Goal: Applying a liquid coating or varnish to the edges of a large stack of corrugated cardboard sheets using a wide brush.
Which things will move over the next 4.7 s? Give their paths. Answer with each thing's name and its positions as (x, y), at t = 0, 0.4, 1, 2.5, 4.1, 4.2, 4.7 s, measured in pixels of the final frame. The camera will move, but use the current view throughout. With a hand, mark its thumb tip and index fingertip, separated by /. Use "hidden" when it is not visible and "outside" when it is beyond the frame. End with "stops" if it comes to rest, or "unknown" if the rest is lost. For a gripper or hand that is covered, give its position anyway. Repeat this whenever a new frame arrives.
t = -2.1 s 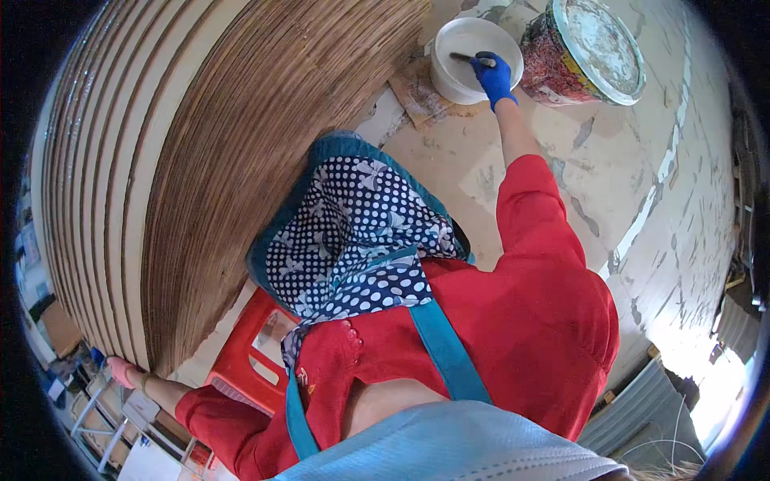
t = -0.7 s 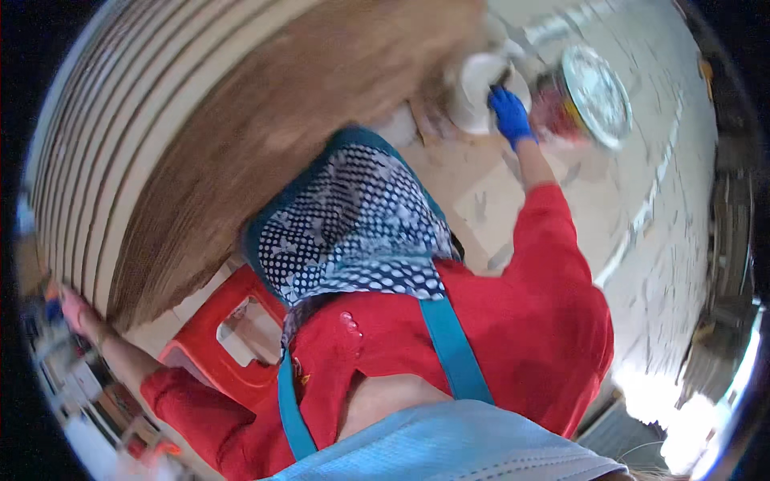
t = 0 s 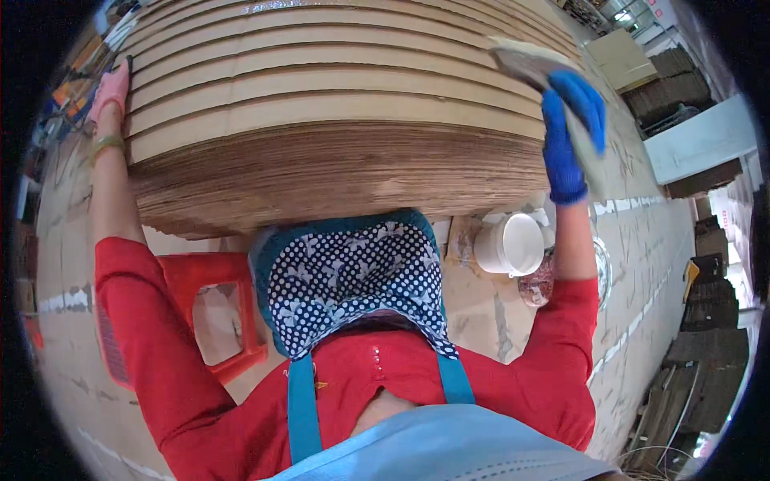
wide paint brush with wooden handle: (547, 77) (484, 46) (493, 27) outside (259, 72) (245, 31) (318, 28)
left hand: (125, 61)/(106, 74) (134, 53)/(114, 68) (132, 56)/(117, 73) (129, 48)/(114, 66) stops
right hand: (549, 95)/(563, 79) (491, 30)/(482, 29) (512, 8)/(504, 6) outside (235, 59)/(245, 57) (229, 18)/(246, 17) outside

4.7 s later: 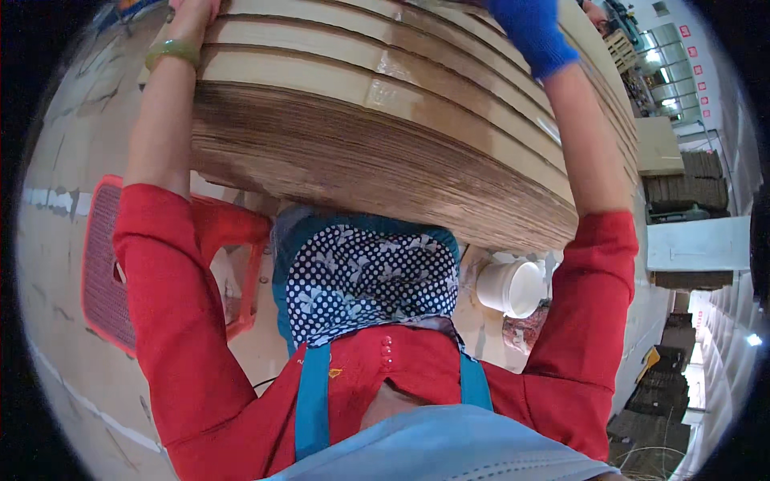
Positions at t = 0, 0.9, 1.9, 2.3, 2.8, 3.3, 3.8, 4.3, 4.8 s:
wide paint brush with wooden handle: (509, 61) (556, 112) (609, 118) (603, 171) (605, 188) (605, 198) (604, 188) (618, 135) (622, 194)
right hand: outside (552, 79)/(550, 84) (627, 102)/(619, 104) (614, 143)/(607, 148) (616, 167)/(607, 170) (622, 191)/(614, 188) (616, 197)/(616, 174) (635, 131)/(631, 130) (643, 193)/(639, 198)

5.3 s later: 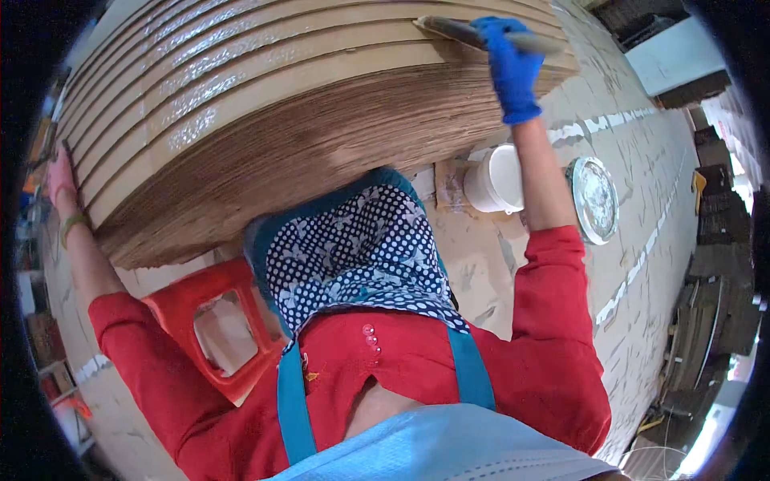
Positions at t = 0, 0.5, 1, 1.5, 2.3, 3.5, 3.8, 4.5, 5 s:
wide paint brush with wooden handle: (479, 35) outside (226, 116) (240, 179) outside (278, 28) (248, 41) (182, 82) (142, 117)
left hand: (62, 139)/(49, 150) (60, 149)/(52, 165) unknown
right hand: (491, 32)/(485, 32) outside (225, 98)/(239, 95) (240, 154)/(231, 151) outside outside/(260, 10) outside (138, 26)/(153, 17) (156, 105)/(159, 97)

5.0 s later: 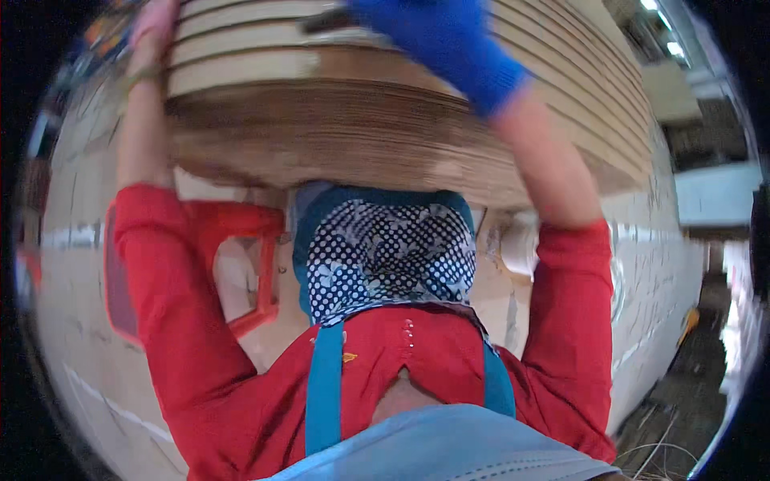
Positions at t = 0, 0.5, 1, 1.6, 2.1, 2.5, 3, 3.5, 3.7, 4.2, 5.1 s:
wide paint brush with wooden handle: (343, 18) (563, 102) (596, 102) (626, 104) (602, 145) (501, 259) (480, 231) (480, 231) (502, 235) (504, 242) (504, 242)
left hand: (161, 8)/(151, 23) (161, 1)/(142, 11) (162, 5)/(139, 19) (157, 12)/(133, 28) (160, 6)/(137, 18) (111, 44)/(123, 41) (84, 96)/(97, 97) (102, 94)/(88, 115) (105, 90)/(95, 92) (104, 74)/(115, 90) (101, 92)/(103, 117)
right hand: (369, 18)/(376, 15) (568, 122)/(572, 118) (640, 63)/(637, 62) (643, 101)/(636, 98) (626, 145)/(619, 140) (516, 255)/(514, 256) (491, 225)/(497, 218) (486, 241)/(480, 239) (520, 226)/(517, 222) (665, 177)/(669, 183) (640, 170)/(640, 166)

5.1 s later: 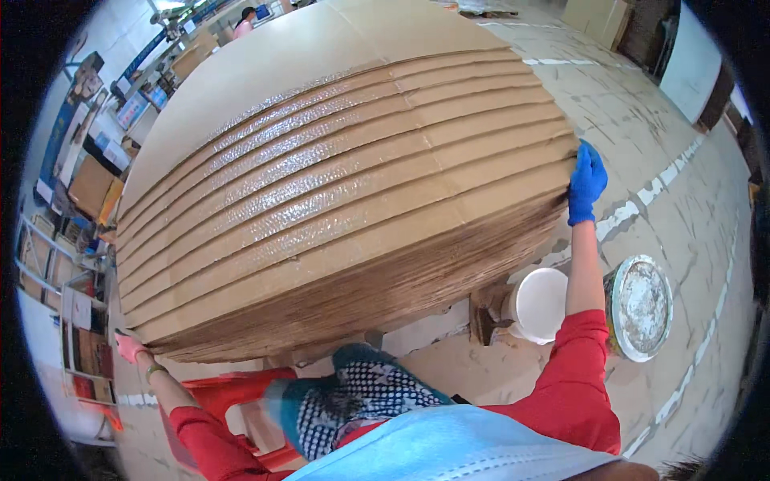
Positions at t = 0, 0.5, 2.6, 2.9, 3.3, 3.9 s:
right hand: (584, 151)/(583, 145) (588, 150)/(587, 143) (600, 157)/(599, 152) (591, 155)/(590, 151) stops

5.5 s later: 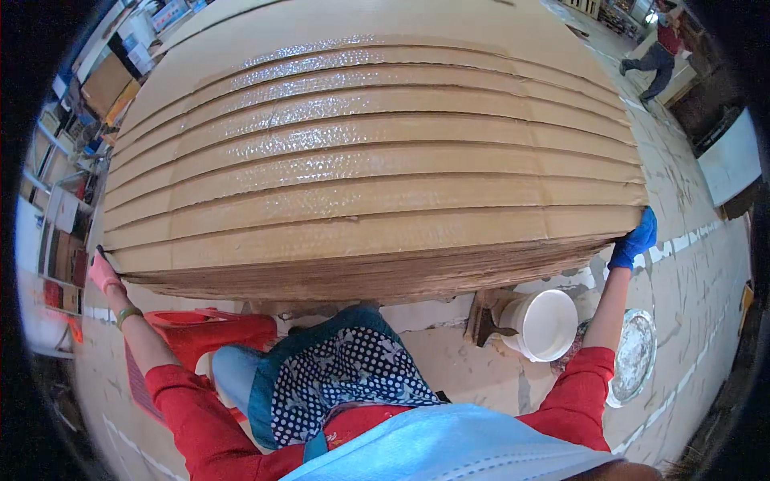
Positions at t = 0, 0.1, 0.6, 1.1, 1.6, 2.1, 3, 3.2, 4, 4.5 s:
left hand: (99, 246)/(104, 254) (96, 249)/(100, 257) (89, 258)/(90, 270) (98, 237)/(102, 249) (94, 240)/(97, 249) (96, 244)/(97, 256) (96, 240)/(99, 250) (97, 241)/(101, 250) (101, 245)/(106, 253) (102, 241)/(108, 250)

